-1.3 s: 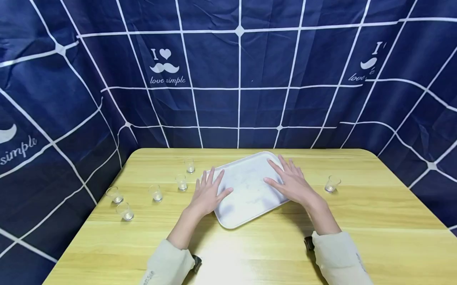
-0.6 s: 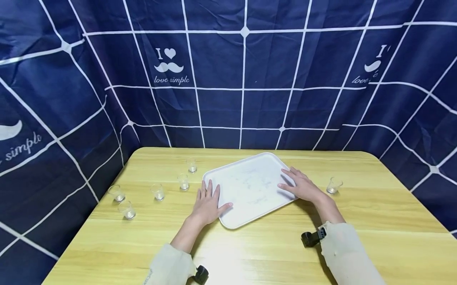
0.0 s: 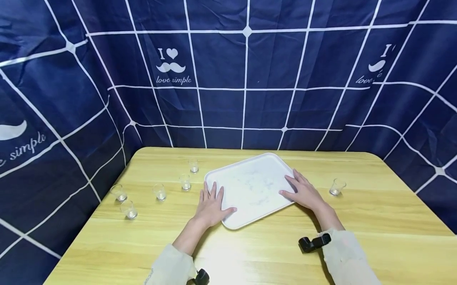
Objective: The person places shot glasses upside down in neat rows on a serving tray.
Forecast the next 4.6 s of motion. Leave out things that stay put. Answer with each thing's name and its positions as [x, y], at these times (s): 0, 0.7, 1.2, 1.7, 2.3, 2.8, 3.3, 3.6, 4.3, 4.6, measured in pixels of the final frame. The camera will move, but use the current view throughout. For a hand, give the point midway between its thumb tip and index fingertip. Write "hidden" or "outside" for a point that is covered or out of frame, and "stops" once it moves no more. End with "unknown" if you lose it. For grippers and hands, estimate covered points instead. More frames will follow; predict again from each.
right hand: [292, 185] [294, 188] [296, 181] [295, 189] [295, 198] [294, 196] [297, 199] [299, 200] [313, 179] [339, 170]

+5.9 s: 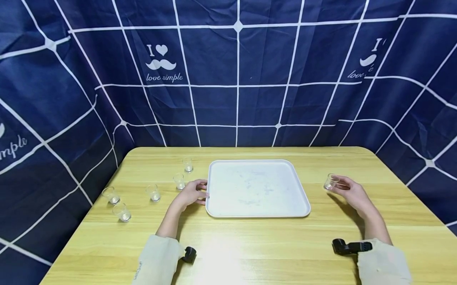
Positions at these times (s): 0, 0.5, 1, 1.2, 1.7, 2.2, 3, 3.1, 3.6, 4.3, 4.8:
clear shot glass: [331, 182] [331, 182] [331, 182] [330, 180] [322, 174] [308, 170] [294, 167] [293, 167] [288, 166] stops
right hand: [339, 182] [337, 183] [337, 184] [336, 181] [329, 175] [313, 172] [300, 169] [299, 168] stops

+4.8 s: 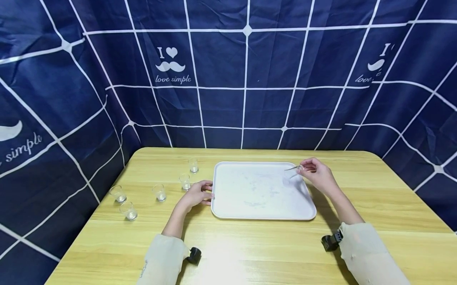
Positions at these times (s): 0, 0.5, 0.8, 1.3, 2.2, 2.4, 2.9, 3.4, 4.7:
clear shot glass: [293, 172] [294, 176] [294, 179] stops
left hand: [220, 191] [220, 190] [220, 191] [220, 191] [220, 191] [220, 190] [220, 190] [220, 190] [192, 173]
right hand: [307, 168] [303, 170] [302, 174] [302, 176] [303, 176] [304, 176] [311, 174] [315, 188] [314, 190]

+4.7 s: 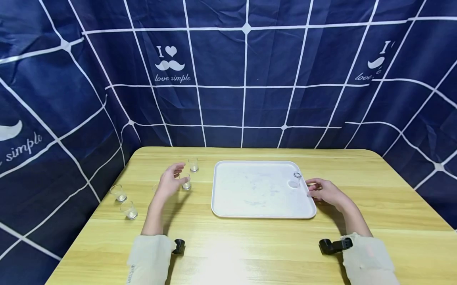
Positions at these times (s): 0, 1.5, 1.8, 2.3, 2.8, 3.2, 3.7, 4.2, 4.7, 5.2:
clear shot glass: [186, 184] [192, 181] [191, 181] [192, 182] [194, 180] [202, 173] [220, 168] [239, 166] [255, 170] [265, 171]
left hand: [192, 172] [200, 186] [199, 187] [199, 187] [202, 185] [210, 179] [226, 173] [246, 171] [261, 176] [272, 177]

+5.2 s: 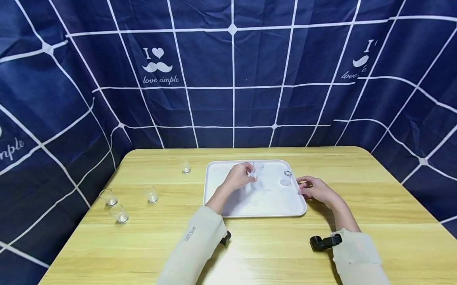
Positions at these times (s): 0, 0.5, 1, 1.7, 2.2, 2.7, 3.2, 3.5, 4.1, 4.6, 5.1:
clear shot glass: [256, 170] [259, 170] [264, 174] [271, 176] [273, 175] [275, 177] stops
left hand: [262, 176] [266, 176] [269, 175] [276, 171] [285, 170] [287, 173] [288, 174] [288, 174] [279, 168] [249, 157] [210, 154]

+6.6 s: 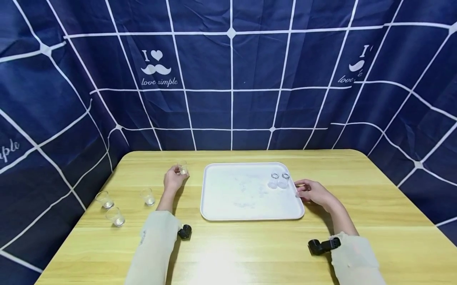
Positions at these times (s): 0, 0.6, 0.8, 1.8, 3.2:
clear shot glass: [183, 168] [183, 168] [183, 168] [191, 164] [228, 163]
left hand: [190, 171] [190, 172] [190, 172] [200, 169] [237, 168]

